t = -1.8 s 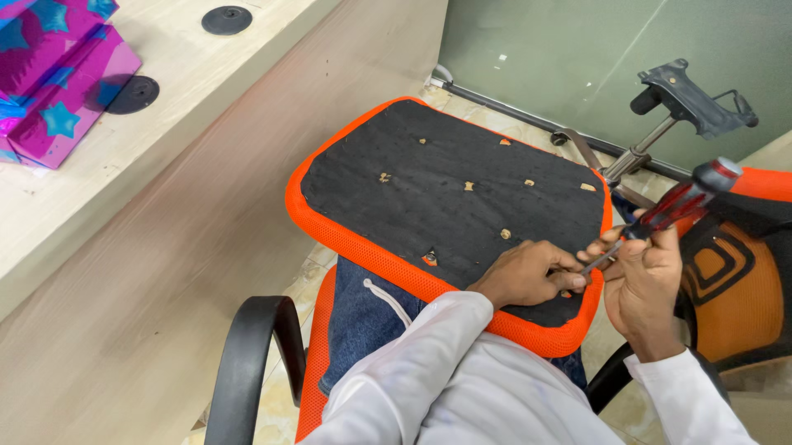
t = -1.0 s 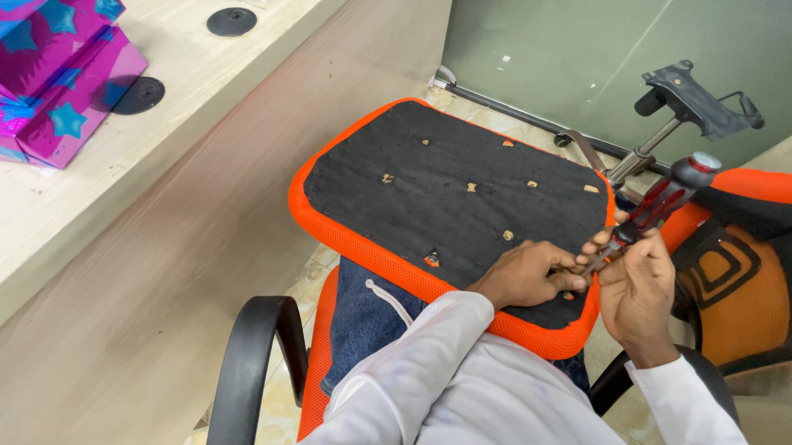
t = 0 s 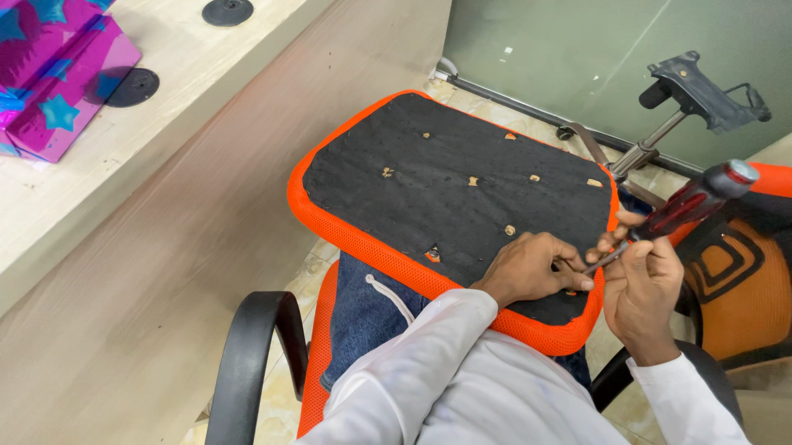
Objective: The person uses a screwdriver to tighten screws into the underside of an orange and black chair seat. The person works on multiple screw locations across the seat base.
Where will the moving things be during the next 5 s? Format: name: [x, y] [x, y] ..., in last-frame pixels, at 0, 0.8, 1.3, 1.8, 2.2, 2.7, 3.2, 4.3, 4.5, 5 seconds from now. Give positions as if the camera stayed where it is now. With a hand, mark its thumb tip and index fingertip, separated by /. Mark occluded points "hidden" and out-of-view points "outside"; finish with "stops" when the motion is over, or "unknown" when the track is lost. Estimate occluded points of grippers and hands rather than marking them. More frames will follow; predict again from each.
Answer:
left hand: [589, 287]/[581, 277] [587, 294]/[577, 281] [593, 301]/[568, 284] [594, 290]/[583, 283] [595, 287]/[594, 275] [593, 289]/[578, 279] [594, 295]/[579, 279] [593, 287]/[596, 274] stops
right hand: [643, 240]/[623, 221] [643, 244]/[626, 231] [636, 248]/[634, 228] [648, 247]/[631, 222] [663, 240]/[645, 220] [653, 238]/[642, 221] [656, 237]/[643, 216] [659, 240]/[650, 225] [672, 236]/[644, 213] [653, 237]/[643, 222]

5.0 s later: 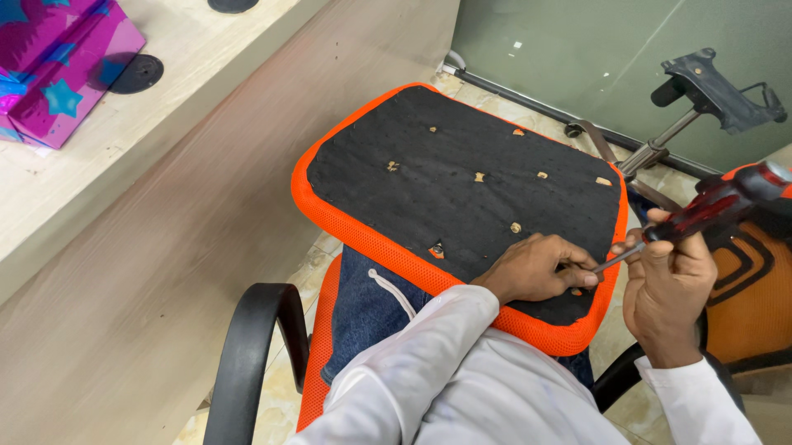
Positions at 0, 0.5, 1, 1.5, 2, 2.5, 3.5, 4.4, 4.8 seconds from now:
left hand: [594, 283]/[599, 272] [598, 299]/[584, 275] [596, 299]/[590, 281] [601, 289]/[603, 274] [597, 295]/[587, 278] [592, 296]/[591, 278] [602, 299]/[579, 277] [602, 303]/[578, 279] [598, 294]/[593, 274]
right hand: [661, 236]/[651, 221] [645, 244]/[653, 228] [664, 241]/[655, 225] [681, 235]/[663, 215] [661, 239]/[668, 221] [672, 243]/[652, 239] [666, 239]/[659, 213] [675, 234]/[665, 212] [680, 234]/[671, 206]

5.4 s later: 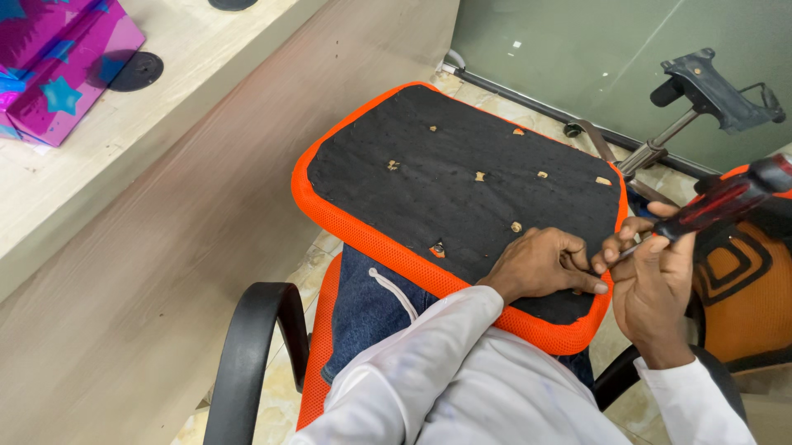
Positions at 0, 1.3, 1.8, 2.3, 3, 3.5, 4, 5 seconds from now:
red and black screwdriver: [703, 211] [673, 208] [663, 203] [656, 201] [670, 194] [683, 200] [700, 207] [694, 216]
left hand: [603, 293]/[574, 280] [594, 285]/[590, 270] [600, 294]/[576, 272] [588, 288]/[592, 280] [594, 290]/[569, 277] [597, 298]/[580, 281] [602, 289]/[583, 282] [531, 230]/[540, 214]
right hand: [660, 235]/[652, 214] [683, 247]/[643, 215] [645, 240]/[628, 220] [664, 232]/[618, 227] [666, 236]/[647, 204] [668, 236]/[646, 215] [672, 237]/[656, 218] [654, 221]/[655, 208]

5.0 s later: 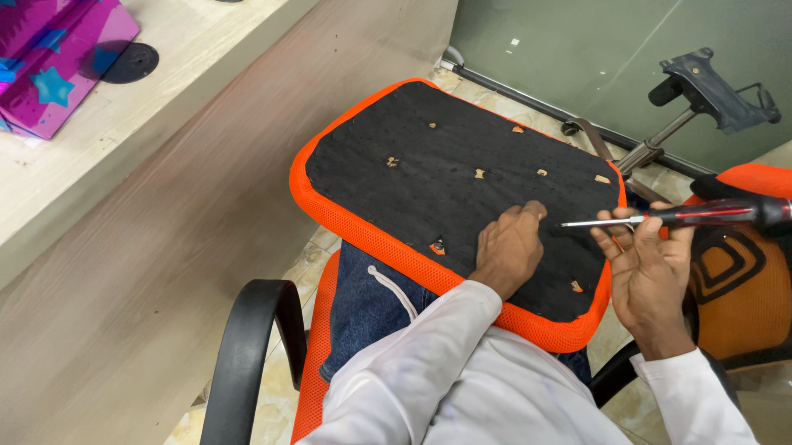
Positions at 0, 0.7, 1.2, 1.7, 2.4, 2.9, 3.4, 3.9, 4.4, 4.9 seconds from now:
red and black screwdriver: [693, 215] [637, 232] [576, 251] [558, 249] [559, 250] [561, 252] [563, 250] [571, 245] [570, 231] [570, 232]
orange and black chair seat: [462, 198] [461, 200] [463, 196] [464, 191] [465, 193] [464, 195] [464, 193] [464, 191] [458, 182] [457, 176]
left hand: [530, 228]/[539, 212] [524, 219]/[510, 211] [507, 205]/[487, 204] [508, 204]/[489, 204] [502, 203]/[490, 207] [495, 203]/[489, 203] [477, 203]/[474, 201] [367, 146]/[368, 138] [316, 132]/[332, 122] [314, 117]/[334, 110]
right hand: [653, 220]/[654, 207] [616, 223]/[606, 218] [550, 260]/[546, 237] [533, 254]/[535, 226] [534, 255]/[538, 228] [535, 255]/[538, 228] [535, 254]/[541, 226] [540, 244]/[549, 220] [540, 226]/[550, 206] [542, 226]/[551, 206]

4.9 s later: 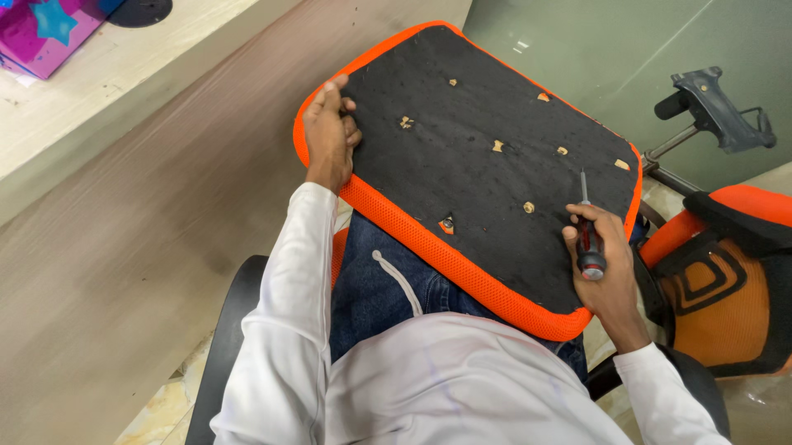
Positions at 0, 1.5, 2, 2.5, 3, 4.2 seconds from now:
red and black screwdriver: [588, 239] [565, 252] [584, 226] [586, 223] [611, 194] [648, 139]
left hand: [328, 85]/[349, 81] [438, 175]/[422, 149] [430, 158]/[428, 151] [526, 216]/[535, 205] [557, 246]/[557, 239] [556, 252]/[548, 247]
right hand: [560, 229]/[570, 209] [525, 278]/[548, 237] [548, 235]/[575, 210] [553, 231]/[574, 205] [592, 193]/[599, 180] [625, 128]/[608, 139]

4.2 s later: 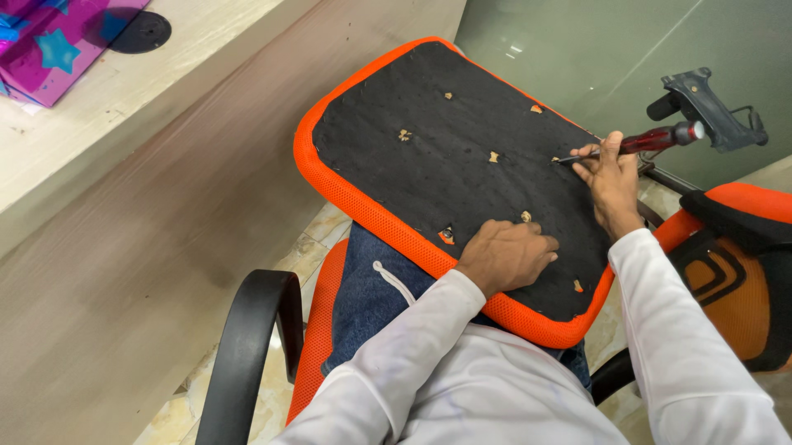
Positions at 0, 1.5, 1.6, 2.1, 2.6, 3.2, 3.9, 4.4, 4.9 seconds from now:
red and black screwdriver: [637, 143] [605, 132] [609, 131] [615, 127] [610, 145] [583, 183] [585, 190] [619, 197] [617, 197]
orange and black chair seat: [471, 177] [472, 181] [473, 181] [484, 176] [488, 182] [462, 190] [463, 196] [461, 198] [459, 200]
left hand: [553, 258]/[545, 253] [540, 250]/[532, 250] [540, 249]/[531, 251] [520, 239]/[511, 233] [460, 198]/[448, 183] [411, 162]/[399, 156] [458, 181]/[451, 171] [499, 160]/[494, 178] [507, 184]/[510, 177]
right hand: [615, 134]/[599, 144] [571, 145]/[578, 144] [574, 143]/[582, 145] [580, 144]/[589, 144] [573, 169]/[586, 158] [540, 198]/[545, 198] [543, 205]/[546, 204] [575, 198]/[577, 196] [573, 198]/[573, 199]

